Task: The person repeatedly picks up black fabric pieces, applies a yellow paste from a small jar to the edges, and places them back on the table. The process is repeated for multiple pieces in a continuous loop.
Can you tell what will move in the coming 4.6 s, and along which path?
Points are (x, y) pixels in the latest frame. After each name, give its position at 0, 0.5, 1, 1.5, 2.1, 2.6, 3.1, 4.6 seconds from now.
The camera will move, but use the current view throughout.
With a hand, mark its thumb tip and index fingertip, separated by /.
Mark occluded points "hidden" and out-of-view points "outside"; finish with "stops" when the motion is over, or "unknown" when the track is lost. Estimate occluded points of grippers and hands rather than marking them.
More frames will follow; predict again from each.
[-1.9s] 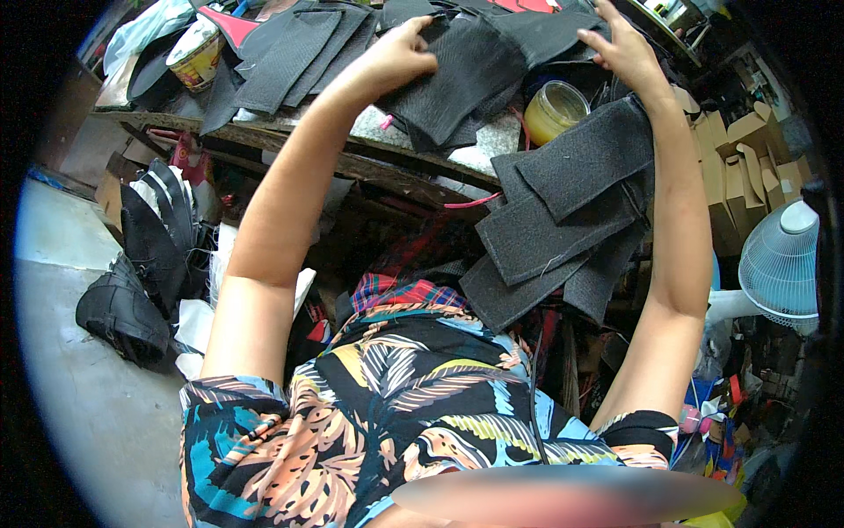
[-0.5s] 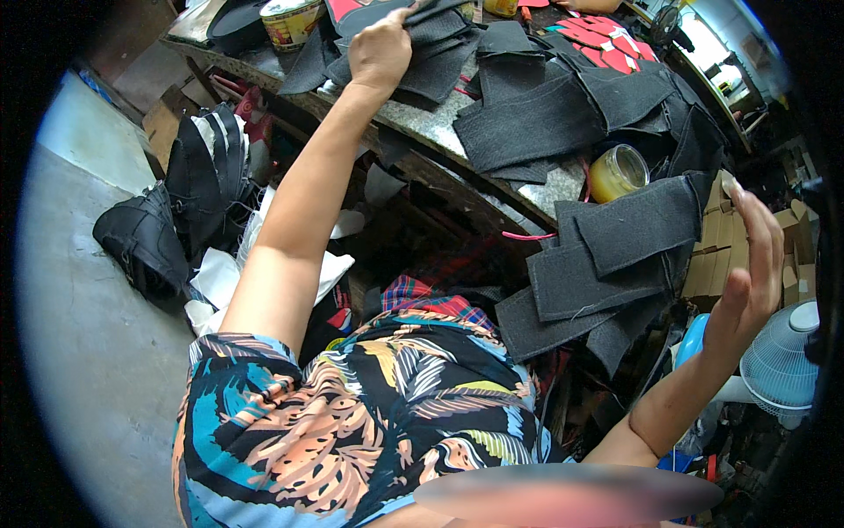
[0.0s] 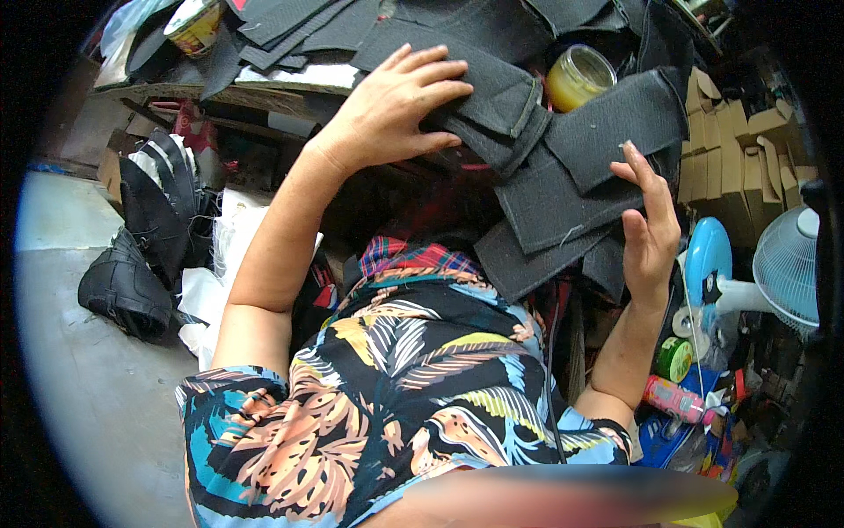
black fabric piece: (448, 75) (455, 68) (443, 92) (435, 96) (433, 97) (432, 97) (433, 96) (436, 88)
black fabric piece: (508, 143) (379, 87) stops
left hand: (446, 130)/(471, 83) (482, 110)/(503, 85) (463, 142)/(500, 110) (470, 147)/(492, 105) unknown
right hand: (627, 218)/(631, 148) (622, 244)/(632, 176) (614, 244)/(630, 181) (558, 120)/(530, 84) (538, 105)/(520, 86) (544, 154)/(519, 134) (534, 186)/(513, 159) (556, 73)/(593, 80)

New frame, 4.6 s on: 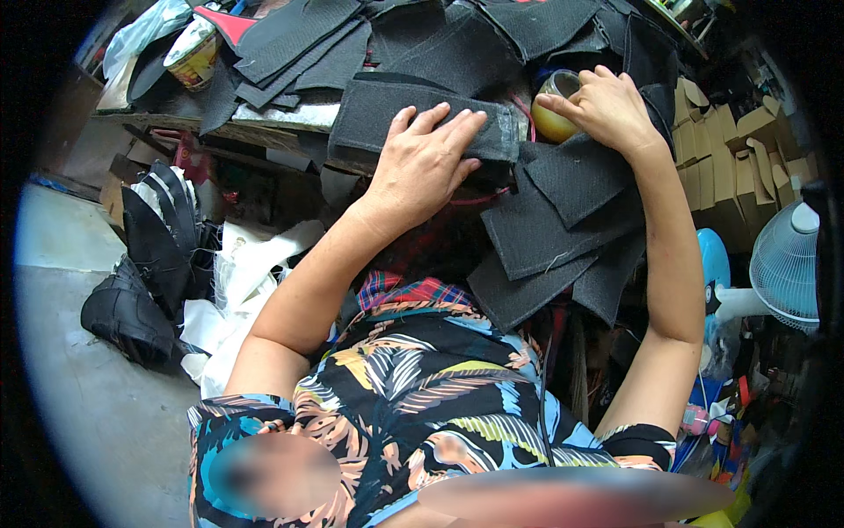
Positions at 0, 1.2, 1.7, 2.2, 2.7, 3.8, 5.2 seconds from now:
black fabric piece: (425, 125) (457, 168) (476, 225) (433, 221) (431, 245) (432, 249) outside
left hand: (471, 156)/(479, 119) (482, 118)/(466, 121) (495, 153)/(508, 139) (494, 147)/(505, 137) (473, 171)/(491, 161) (474, 193)/(494, 182) outside
right hand: (541, 101)/(579, 104) (523, 151)/(590, 41) (521, 182)/(552, 66) (516, 174)/(502, 98) (496, 202)/(483, 124) (519, 229)/(488, 126) (566, 85)/(576, 83)

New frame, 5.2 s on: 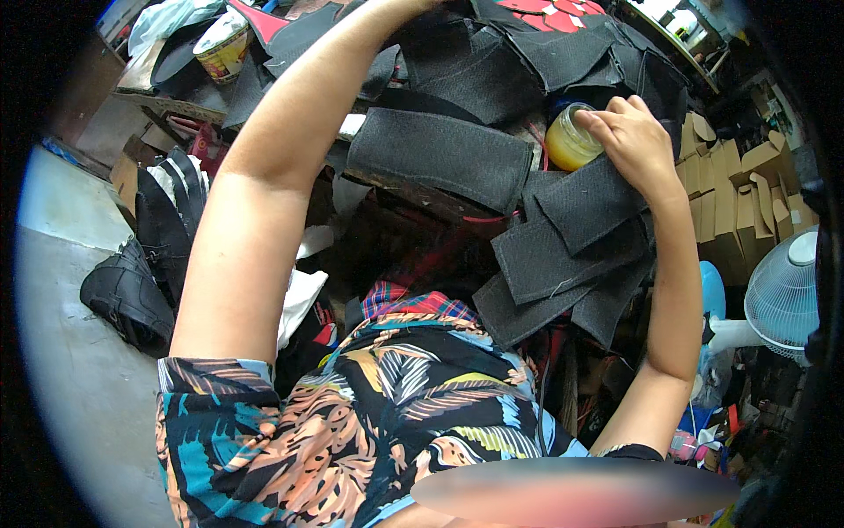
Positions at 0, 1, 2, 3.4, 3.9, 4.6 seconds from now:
black fabric piece: (429, 16) (383, 58) stops
black fabric piece: (439, 158) (434, 171) (439, 176) (445, 167) (454, 131) (447, 119)
left hand: outside (471, 195)/(479, 154) (481, 185)/(477, 153) (482, 185)/(478, 153) (462, 110)/(465, 109) (507, 129)/(516, 132)
right hand: (579, 117)/(589, 115) (602, 161)/(582, 130) (519, 226)/(515, 200) (584, 107)/(590, 112) (607, 115)/(612, 111) (523, 183)/(612, 77)

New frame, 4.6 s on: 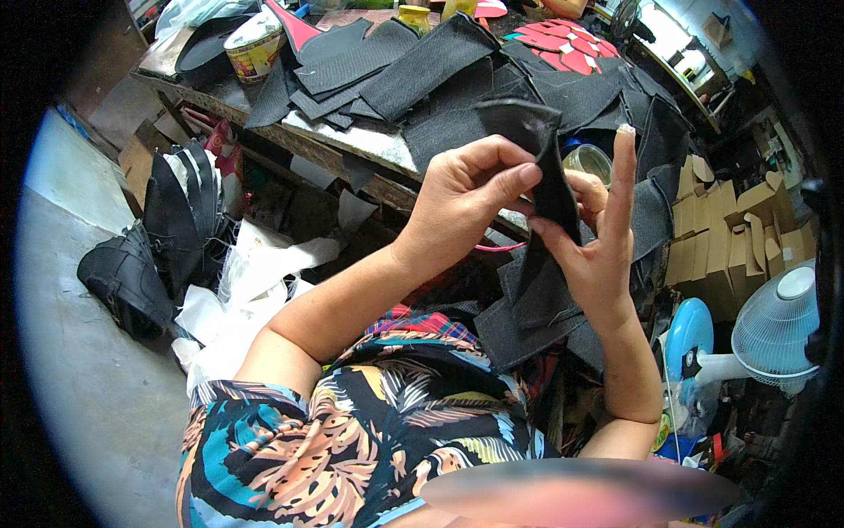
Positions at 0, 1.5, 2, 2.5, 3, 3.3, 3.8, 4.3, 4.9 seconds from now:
black fabric piece: (543, 178) (488, 255) (477, 259) (474, 266) (467, 252) (468, 248) (472, 243) (499, 253) (495, 213)
left hand: (530, 168)/(535, 171) (520, 221)/(533, 203) (504, 234)/(526, 220) (504, 217)/(517, 201) (485, 197)/(509, 186) (493, 200)/(521, 190) (489, 208)/(511, 190) (507, 240)/(532, 225) (492, 213)/(512, 193)
right hand: (536, 217)/(625, 128) (533, 223)/(531, 161) (525, 237)/(523, 179) (535, 255)/(538, 177) (536, 257)/(543, 186) (572, 273)/(566, 184) (547, 272)/(546, 188) (535, 256)/(524, 168) (592, 206)/(593, 138)

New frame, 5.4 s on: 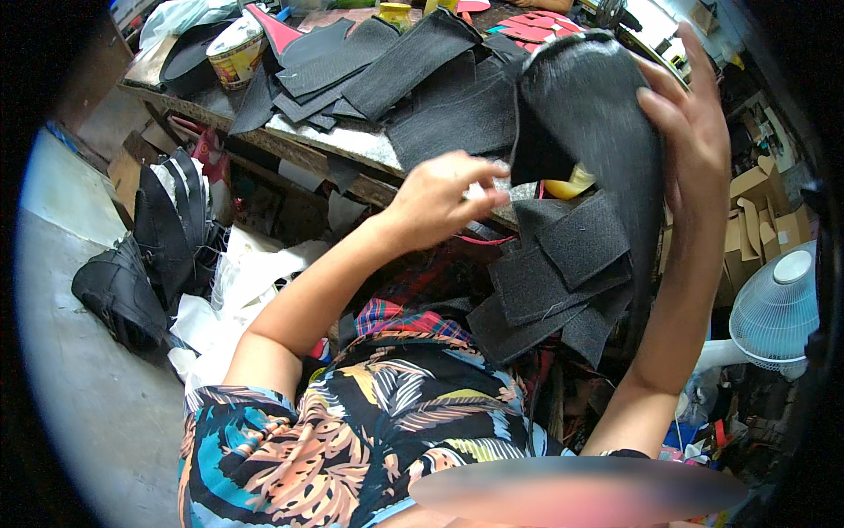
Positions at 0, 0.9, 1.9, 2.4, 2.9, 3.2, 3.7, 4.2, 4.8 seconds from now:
black fabric piece: (609, 145) (561, 85) stops
black fabric piece: (336, 59) (336, 59) (336, 59) (336, 59) (305, 30) (452, 164) (438, 160) stops
left hand: (500, 202)/(499, 180) (499, 167)/(490, 130) (506, 173)/(492, 144) (362, 64)/(362, 42) (338, 21)/outside (428, 187)/(455, 170) (465, 211)/(478, 189) (472, 209)/(478, 186) (464, 206)/(477, 188)
right hand: (638, 99)/(668, 28) (578, 55)/(580, 26) (580, 190)/(601, 170) (630, 139)/(630, 127) (648, 212)/(661, 139) (579, 213)/(592, 168) (533, 187)/(527, 166) (517, 217)/(508, 205) (591, 149)/(592, 137)

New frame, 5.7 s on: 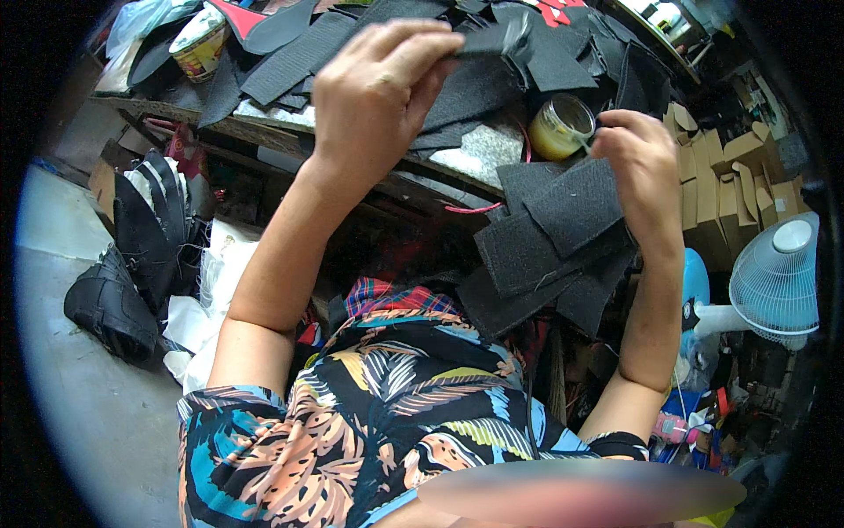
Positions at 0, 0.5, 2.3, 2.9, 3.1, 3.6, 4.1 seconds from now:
black fabric piece: (455, 46) (505, 169) (433, 209) (426, 198) (402, 175) (309, 166) (461, 77)
thin glue stick: (575, 131) hidden hidden hidden (562, 119) stops
left hand: (450, 65)/(459, 43) (537, 153)/(496, 151) (437, 164)/(465, 134) (429, 149)/(449, 115) (386, 136)/(404, 78) (272, 153)/(278, 67) (444, 67)/outside
right hand: (601, 136)/(601, 131) (501, 191)/(576, 74) (515, 212)/(512, 131) (554, 229)/(531, 130) (552, 228)/(530, 174) (675, 308)/(663, 261) (676, 342)/(679, 300)

